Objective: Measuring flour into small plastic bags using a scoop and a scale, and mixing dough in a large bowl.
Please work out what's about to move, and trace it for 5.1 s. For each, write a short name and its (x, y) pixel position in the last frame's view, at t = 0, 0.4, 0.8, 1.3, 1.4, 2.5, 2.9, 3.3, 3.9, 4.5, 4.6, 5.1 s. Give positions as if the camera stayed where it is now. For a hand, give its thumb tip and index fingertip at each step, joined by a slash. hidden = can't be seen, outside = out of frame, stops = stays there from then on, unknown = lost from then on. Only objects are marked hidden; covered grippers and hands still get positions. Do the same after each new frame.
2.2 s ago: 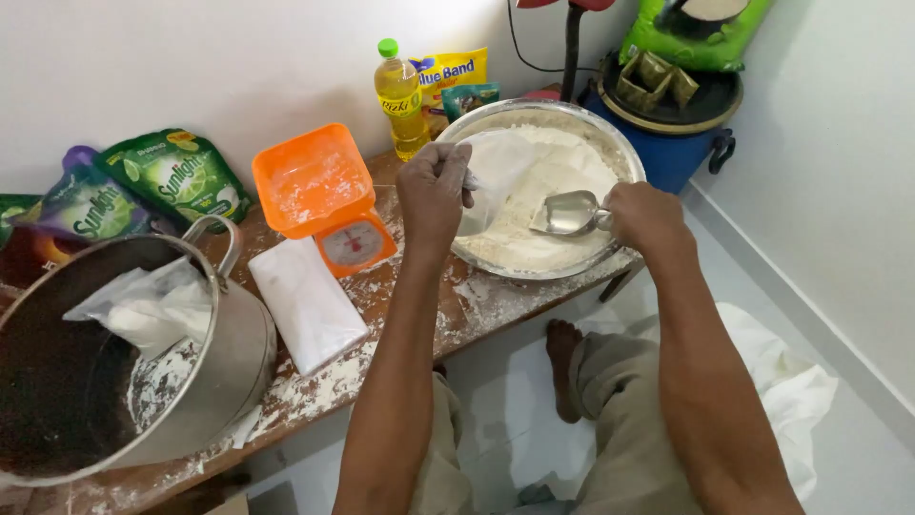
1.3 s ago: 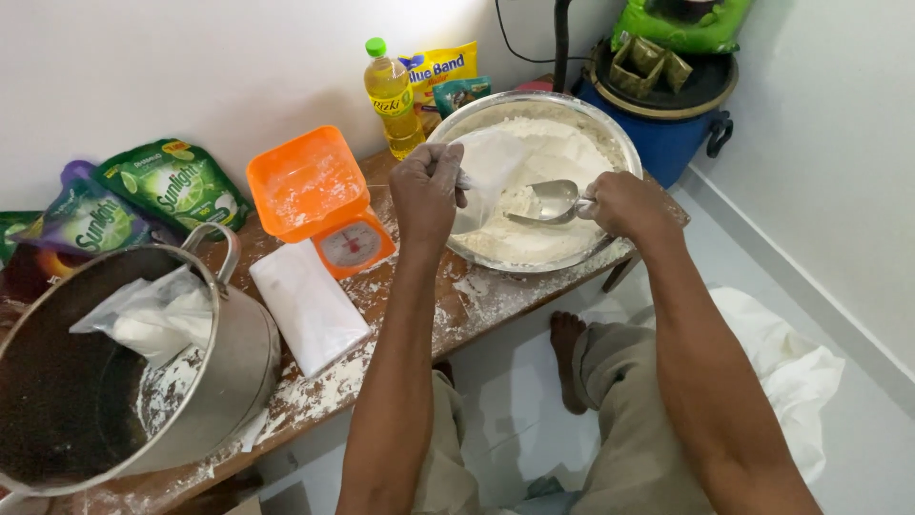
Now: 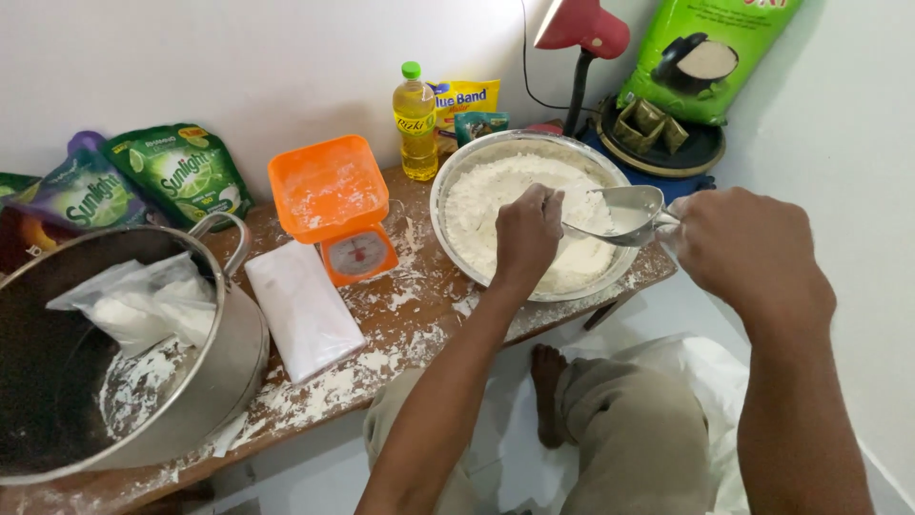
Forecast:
metal flour scoop: (631, 216) (598, 207) (685, 176) (575, 247) (571, 242) (566, 251) stops
small clear plastic bag: (579, 215) (578, 216) (568, 200) (544, 200) (543, 200) (544, 187) (538, 175) (544, 173) (551, 183) (517, 172) (503, 173) (439, 152)
left hand: (560, 193)/(558, 208) (563, 198)/(558, 214) (540, 175)/(544, 188) (529, 170)/(533, 172) (527, 170)/(532, 173) (536, 152)/(536, 155) (527, 138)/(527, 144) (529, 136)/(529, 138) (540, 143)/(540, 147) (493, 133)/(495, 140) (481, 137)/(484, 141) (407, 102)/(412, 106)
right hand: (684, 230)/(698, 261) (658, 183)/(646, 205) (727, 195)/(752, 196) (610, 251)/(607, 255) (605, 250)/(602, 255) (558, 232)/(551, 221) (551, 202)/(549, 207) (573, 181)/(549, 196) (572, 149)/(576, 167) (542, 121)/(538, 127) (533, 120)/(529, 128) (475, 86)/(474, 103)

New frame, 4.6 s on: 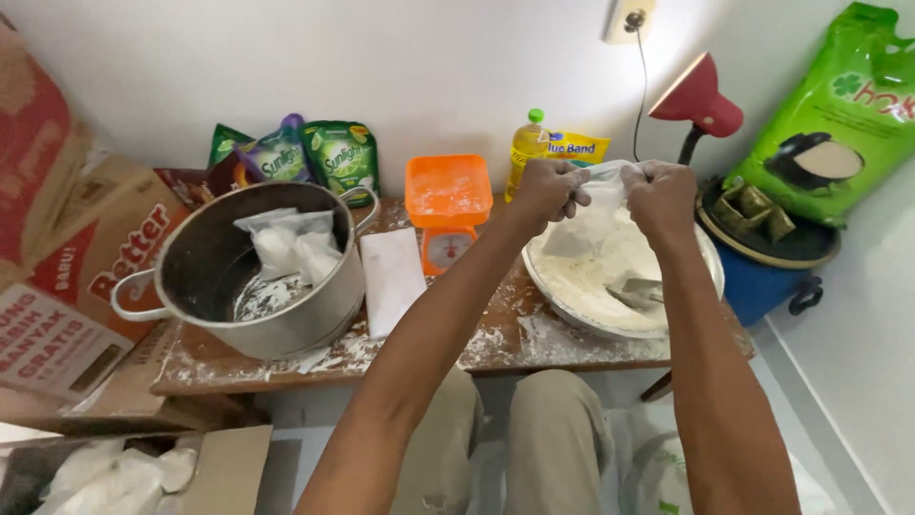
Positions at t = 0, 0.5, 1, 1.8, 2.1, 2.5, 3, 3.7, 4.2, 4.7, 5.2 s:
small clear plastic bag: (595, 207) (545, 178) (477, 143) (447, 163) (444, 162) (444, 165) (444, 165) (444, 165) (444, 163) (459, 152) (507, 165)
left hand: (584, 169)/(585, 175) (532, 130)/(535, 134) (452, 93)/(459, 100) (418, 117)/(429, 137) (399, 108)/(415, 138) (361, 152)/(386, 162) (366, 190)/(384, 190) (405, 136)/(403, 140) (424, 125)/(428, 129) (443, 102)/(448, 109) (496, 120)/(493, 123)
right hand: (632, 165)/(627, 172) (589, 129)/(584, 143) (495, 78)/(502, 103) (450, 116)/(470, 143) (453, 116)/(470, 149) (511, 160)/(510, 177) (540, 191)/(537, 206) (485, 140)/(481, 156) (456, 122)/(457, 134) (475, 98)/(476, 106) (532, 110)/(527, 120)

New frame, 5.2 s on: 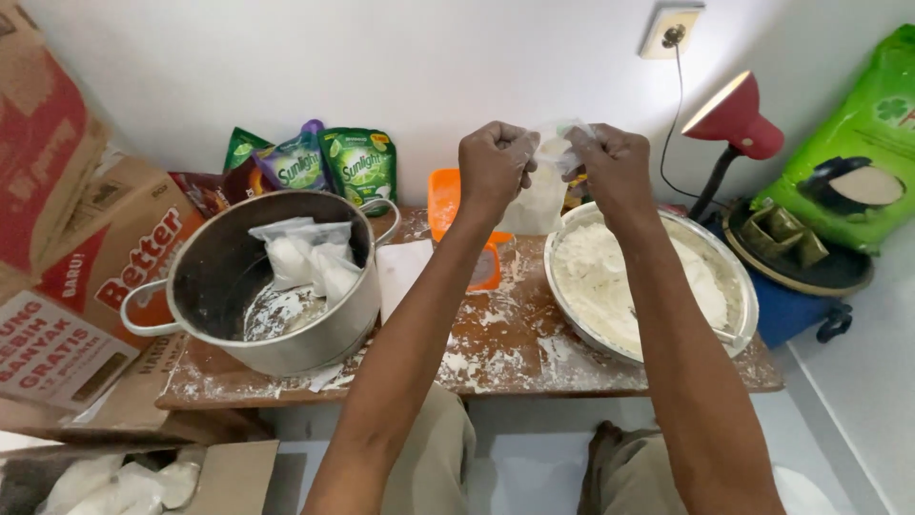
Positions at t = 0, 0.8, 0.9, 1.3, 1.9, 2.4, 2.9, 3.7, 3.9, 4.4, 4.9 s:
metal flour scoop: (711, 330) (711, 330) (711, 330) (711, 330) (683, 320) (691, 312) (730, 331) (691, 337) (680, 336) (695, 325) (771, 323)
small clear plastic bag: (542, 186) (669, 241) (687, 248) (714, 278) (669, 251) (664, 251) (671, 253) (669, 251) (668, 252) (671, 251) (690, 266)
left hand: (533, 139)/(529, 141) (664, 201)/(658, 202) (684, 211)/(676, 216) (721, 239)/(712, 247) (662, 215)/(659, 221) (657, 219)/(654, 223) (660, 220)/(659, 224) (661, 219)/(659, 223) (663, 220)/(660, 224) (660, 219)/(658, 224) (677, 230)/(675, 247)
right hand: (573, 130)/(565, 139) (716, 210)/(704, 210) (732, 223)/(720, 223) (768, 256)/(749, 263) (703, 329)/(713, 329) (727, 310)/(716, 322) (815, 349)/(795, 364) (747, 350)/(735, 356) (733, 345)/(721, 351) (740, 342)/(744, 353) (829, 359)/(816, 359)

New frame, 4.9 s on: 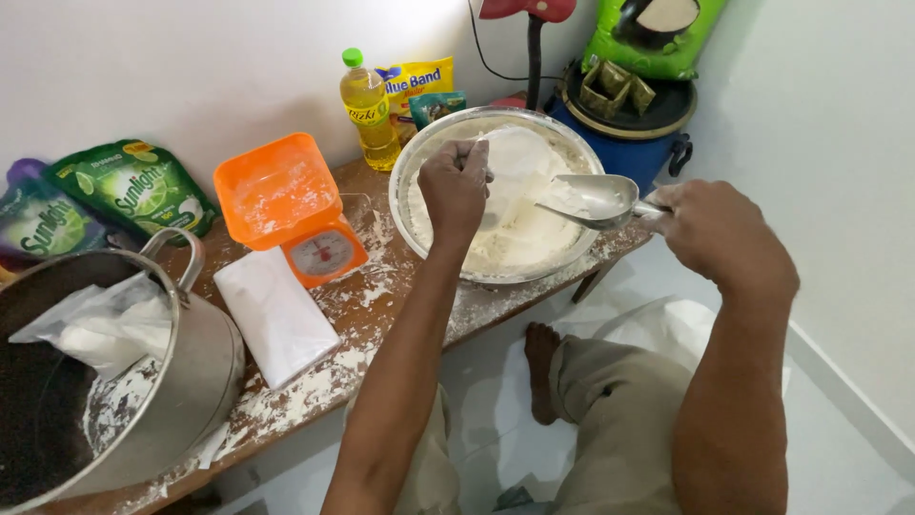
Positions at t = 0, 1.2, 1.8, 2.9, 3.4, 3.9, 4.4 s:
metal flour scoop: (599, 202) (583, 184) (540, 164) (545, 226) (531, 225) (524, 238) (524, 238)
small clear plastic bag: (512, 172) (536, 197) (550, 205) (487, 170) (507, 175) stops
left hand: (482, 141)/(489, 159) (516, 157)/(516, 181) (532, 164)/(533, 174) (459, 145)/(464, 152) (479, 147)/(482, 152) stops
right hand: (654, 218)/(647, 219) (669, 209)/(657, 234) (604, 111)/(608, 143) (593, 229)/(592, 237) (566, 232)/(568, 234) (529, 168)/(530, 180) (531, 147)/(526, 171)

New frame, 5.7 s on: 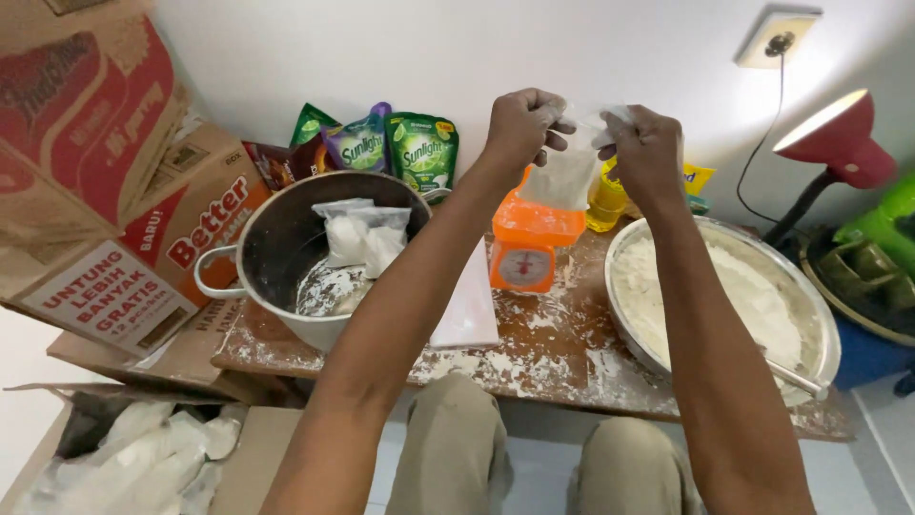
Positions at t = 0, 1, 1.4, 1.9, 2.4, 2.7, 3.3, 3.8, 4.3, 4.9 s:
small clear plastic bag: (569, 162) (548, 185) (546, 183) (546, 183) (546, 183) (546, 183) (549, 182) (547, 170) (578, 198) (695, 237)
left hand: (559, 104)/(565, 113) (509, 143)/(511, 161) (451, 193)/(452, 198) (458, 204)/(461, 198) (467, 206)/(469, 201) (463, 207)/(467, 204) (540, 137)/(527, 153) (539, 126)/(543, 135) (582, 142)/(581, 151) (701, 189)/(685, 199)
right hand: (608, 115)/(600, 128) (584, 174)/(595, 173) (625, 222)/(617, 226) (689, 233)/(677, 245) (696, 237)/(685, 244) (675, 233)/(666, 239) (584, 146)/(576, 165) (577, 137)/(566, 142) (620, 150)/(604, 158) (745, 202)/(728, 206)

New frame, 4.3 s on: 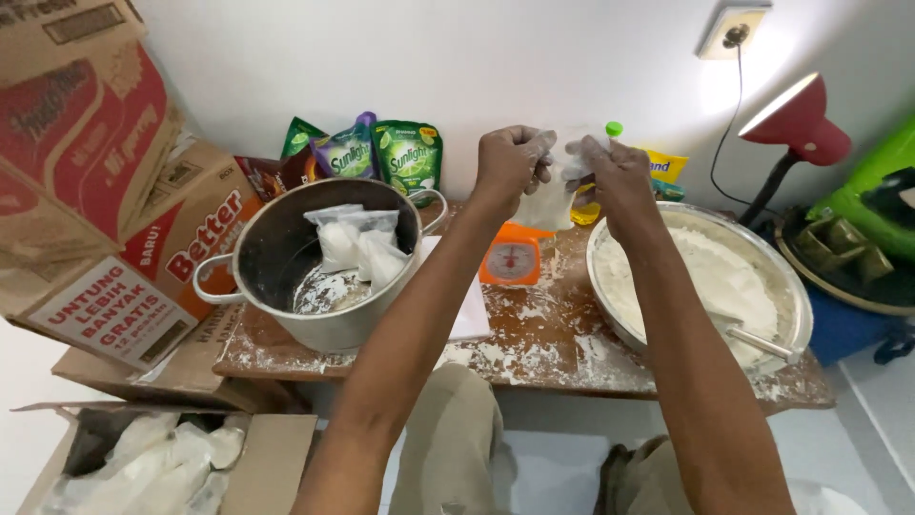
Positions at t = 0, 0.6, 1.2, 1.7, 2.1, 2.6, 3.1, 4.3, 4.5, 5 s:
metal flour scoop: (728, 328) (728, 328) (728, 328) (728, 328) (720, 325) (736, 311) (752, 333) (686, 318) (685, 315) (758, 307)
small clear plastic bag: (552, 189) (664, 218) (740, 276) (740, 264) (725, 259) (724, 259) (723, 258) stops
left hand: (551, 136)/(551, 145) (665, 173)/(652, 184) (739, 236)/(731, 242) (726, 228)/(722, 239) (713, 228)/(713, 239) (711, 227)/(709, 237) (709, 224)/(709, 236) stops
right hand: (585, 140)/(573, 150) (706, 183)/(693, 188) (786, 252)/(767, 260) (780, 309)/(786, 305) (751, 334)/(751, 344) (785, 319)/(774, 331) (817, 345)/(799, 360) (727, 352)/(728, 345) (722, 344)/(725, 343) (796, 341)/(799, 344)

